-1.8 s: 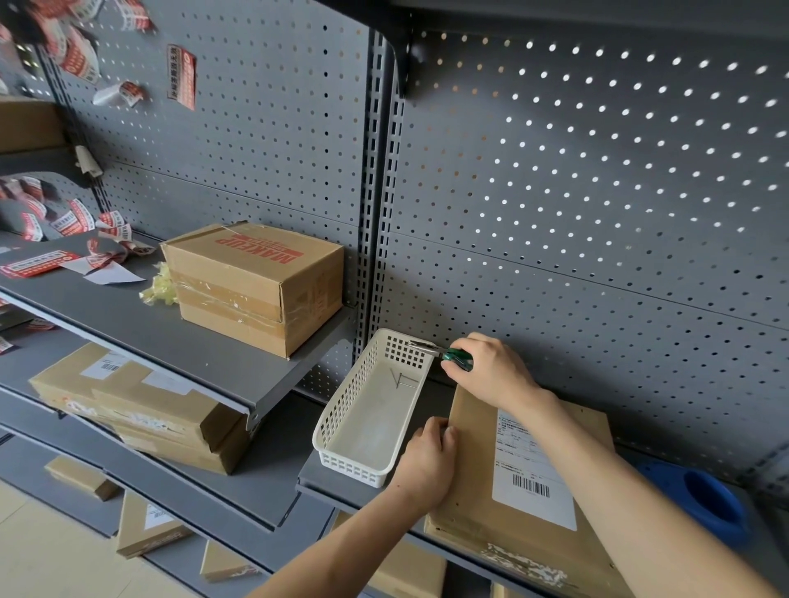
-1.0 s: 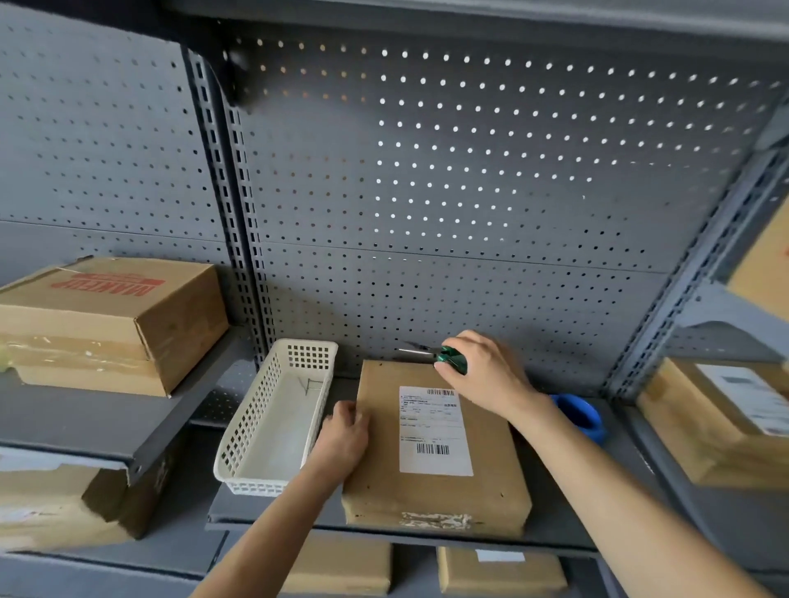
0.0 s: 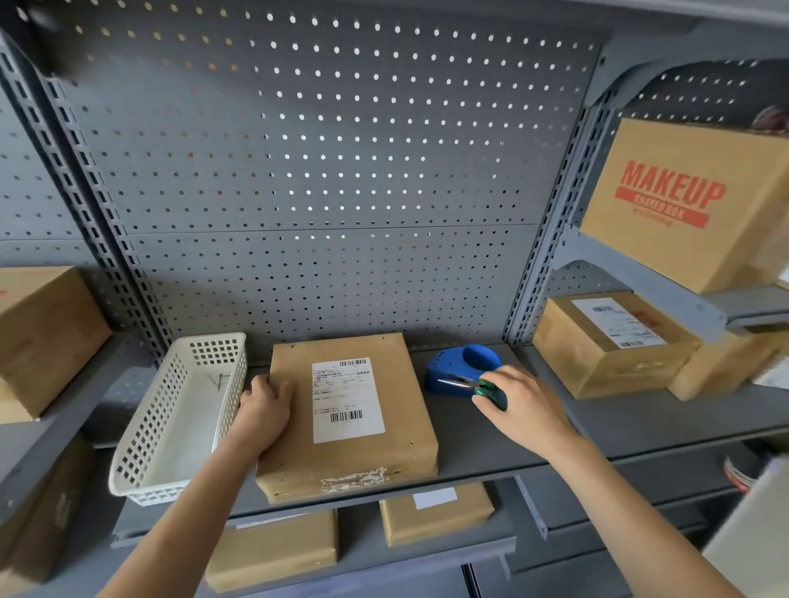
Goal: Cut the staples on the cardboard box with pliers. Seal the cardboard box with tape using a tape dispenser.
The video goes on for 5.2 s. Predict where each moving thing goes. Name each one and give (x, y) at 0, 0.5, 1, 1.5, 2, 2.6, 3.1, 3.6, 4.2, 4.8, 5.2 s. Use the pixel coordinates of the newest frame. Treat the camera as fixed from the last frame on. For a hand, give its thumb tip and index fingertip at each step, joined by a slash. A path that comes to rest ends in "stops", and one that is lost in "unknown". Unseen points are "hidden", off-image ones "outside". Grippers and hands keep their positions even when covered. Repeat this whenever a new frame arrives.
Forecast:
green-handled pliers: (487, 391) (488, 416) (483, 421) (476, 419) stops
blue tape dispenser: (461, 369) (461, 369) (461, 369) (461, 369) (453, 368) (463, 346) (434, 307) (386, 316) (391, 347) (419, 399) (419, 449)
left hand: (288, 381)/(269, 383) (289, 380)/(268, 381) (289, 380)/(267, 380) (289, 381)/(267, 378) (287, 384)/(268, 371) (283, 366)/(272, 353) (311, 335)/(315, 327) (338, 336)/(334, 320) (342, 317)/(346, 317) (394, 340)/(390, 348) (411, 379)/(404, 388)
right hand: (478, 394)/(483, 381) (476, 421)/(482, 405) (469, 428)/(477, 409) (481, 398)/(482, 384) (445, 386)/(470, 364) (446, 369)/(477, 358) (416, 335)/(451, 313) (375, 337)/(404, 318) (374, 375)/(420, 359) (408, 414)/(454, 414) (410, 458)/(455, 482)

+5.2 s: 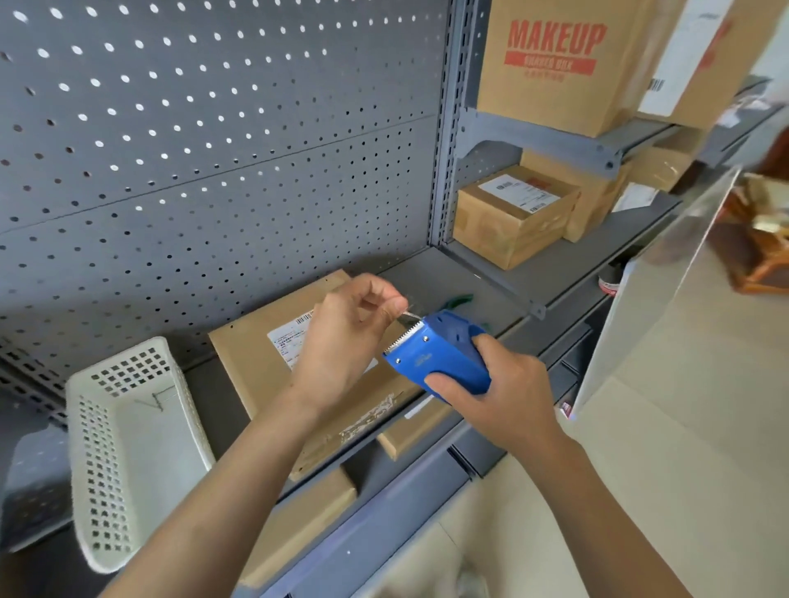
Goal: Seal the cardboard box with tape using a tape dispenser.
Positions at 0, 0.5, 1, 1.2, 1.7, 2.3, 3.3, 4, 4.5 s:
blue tape dispenser: (441, 354) (443, 389) (463, 412) (467, 413) (471, 412) (468, 416) (460, 419) (457, 420) (453, 420)
left hand: (403, 297)/(401, 307) (403, 327)/(405, 337) (414, 334)/(417, 344) (416, 336)/(420, 344) (416, 332)/(419, 339) (413, 333)/(414, 339) (405, 337)/(404, 345) (404, 342)/(401, 349) (401, 347)/(408, 340)
right hand: (432, 367)/(474, 369) (435, 398)/(461, 393) (461, 421)/(477, 417) (463, 420)/(483, 421) (470, 420)/(485, 416) (465, 416)/(483, 432) (456, 406)/(470, 437) (455, 407)/(467, 437) (444, 407)/(478, 437)

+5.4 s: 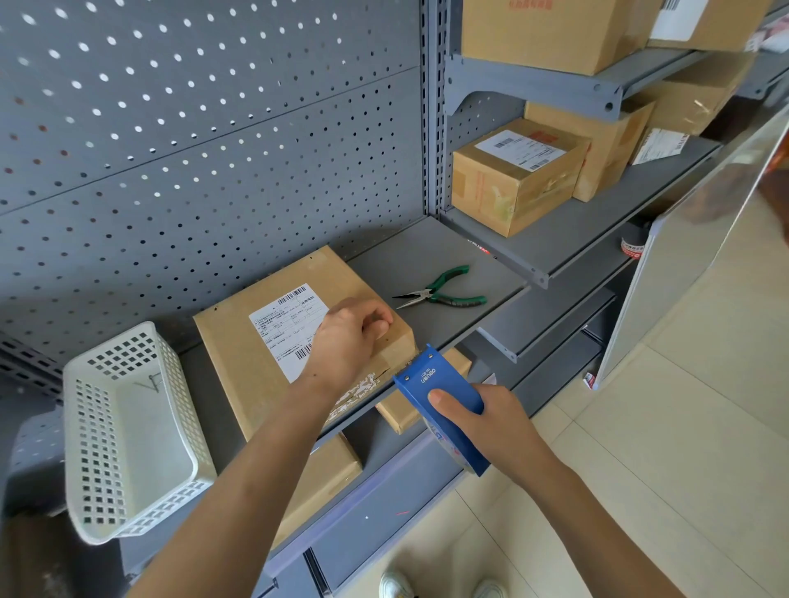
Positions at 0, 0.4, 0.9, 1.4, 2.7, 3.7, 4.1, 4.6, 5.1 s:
blue tape dispenser: (441, 401) (443, 402) (438, 405) (432, 400) (426, 393) (430, 391) (440, 399) (443, 384) (426, 381)
right hand: (435, 391)/(450, 414) (434, 395)/(463, 419) (431, 392)/(454, 419) (424, 386)/(457, 416) (410, 371)/(455, 400) (404, 360)/(454, 385) (416, 371)/(466, 395) (432, 373)/(475, 403) (420, 389)/(446, 394)

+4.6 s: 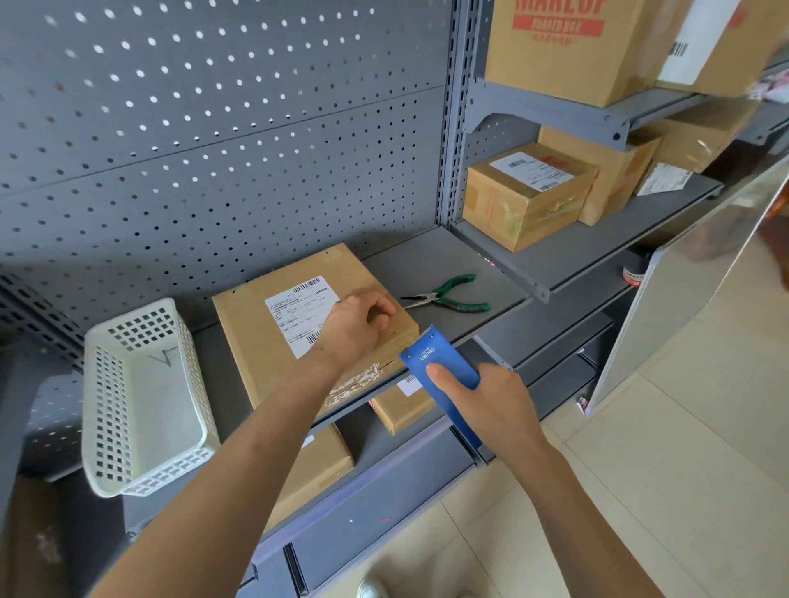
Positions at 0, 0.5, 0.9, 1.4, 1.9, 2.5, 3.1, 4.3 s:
blue tape dispenser: (444, 379) (429, 372) (421, 381) (430, 383) (441, 386) (399, 404) (316, 426) (327, 465)
left hand: (379, 314)/(391, 311) (394, 320)/(400, 313) (398, 346)/(392, 339) (404, 353)/(398, 346) (378, 300)/(397, 337) (360, 342)/(355, 345) (276, 360)/(278, 367) (273, 369)/(272, 374)
right hand: (435, 367)/(473, 399) (424, 378)/(446, 387) (421, 402)/(436, 387) (428, 405)/(447, 388) (440, 406)/(453, 386) (398, 426)/(412, 407) (308, 438)/(333, 432) (320, 465)/(343, 487)

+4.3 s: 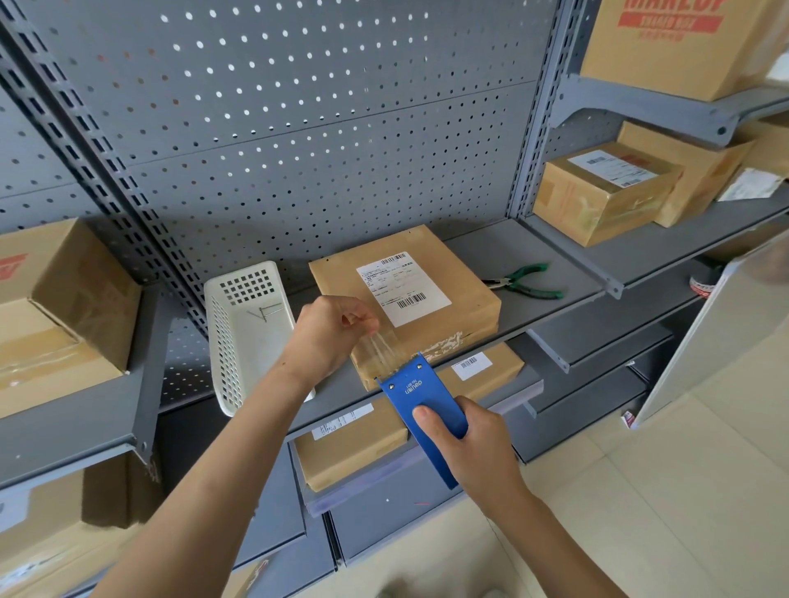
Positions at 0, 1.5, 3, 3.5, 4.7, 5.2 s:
blue tape dispenser: (424, 409) (423, 422) (413, 415) (411, 412) (403, 408) (404, 408)
right hand: (418, 408)/(438, 431) (420, 407)/(434, 437) (406, 401)/(436, 437) (402, 398)/(432, 432) (390, 389)/(420, 421) (389, 388)/(431, 422)

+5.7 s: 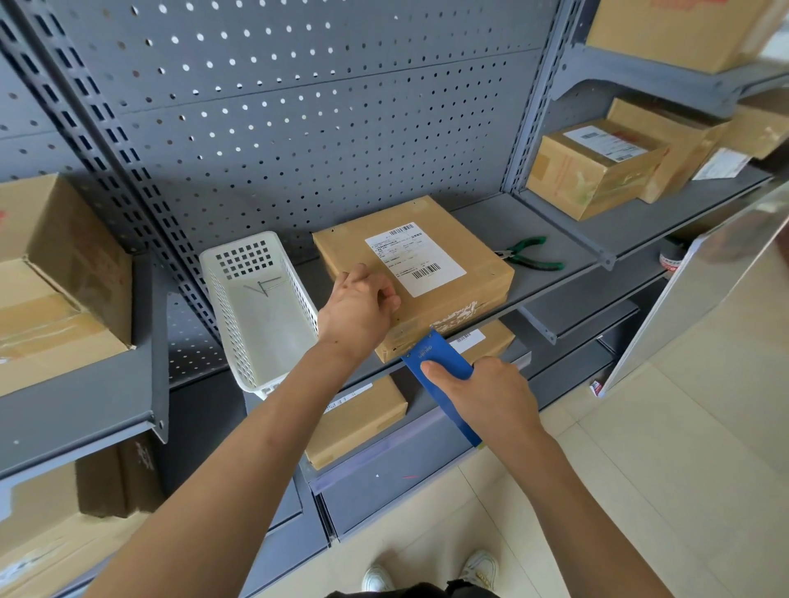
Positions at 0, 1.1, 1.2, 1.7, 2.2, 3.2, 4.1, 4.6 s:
blue tape dispenser: (444, 380) (665, 156) (705, 128) (723, 94) (614, 152) (634, 160) stops
left hand: (395, 294)/(393, 296) (388, 270)/(392, 273) (385, 266)/(390, 271) (383, 266)/(387, 281) (393, 266)/(390, 281) (464, 296)/(394, 271) (477, 295)/(399, 267) (452, 278)/(385, 249)
right hand: (427, 359)/(471, 393) (501, 221)/(533, 248) (504, 211)/(536, 235) (497, 187)/(528, 192) (479, 218)/(494, 204) (466, 189)/(479, 187) (365, 214)/(374, 226) (396, 191)/(400, 203)

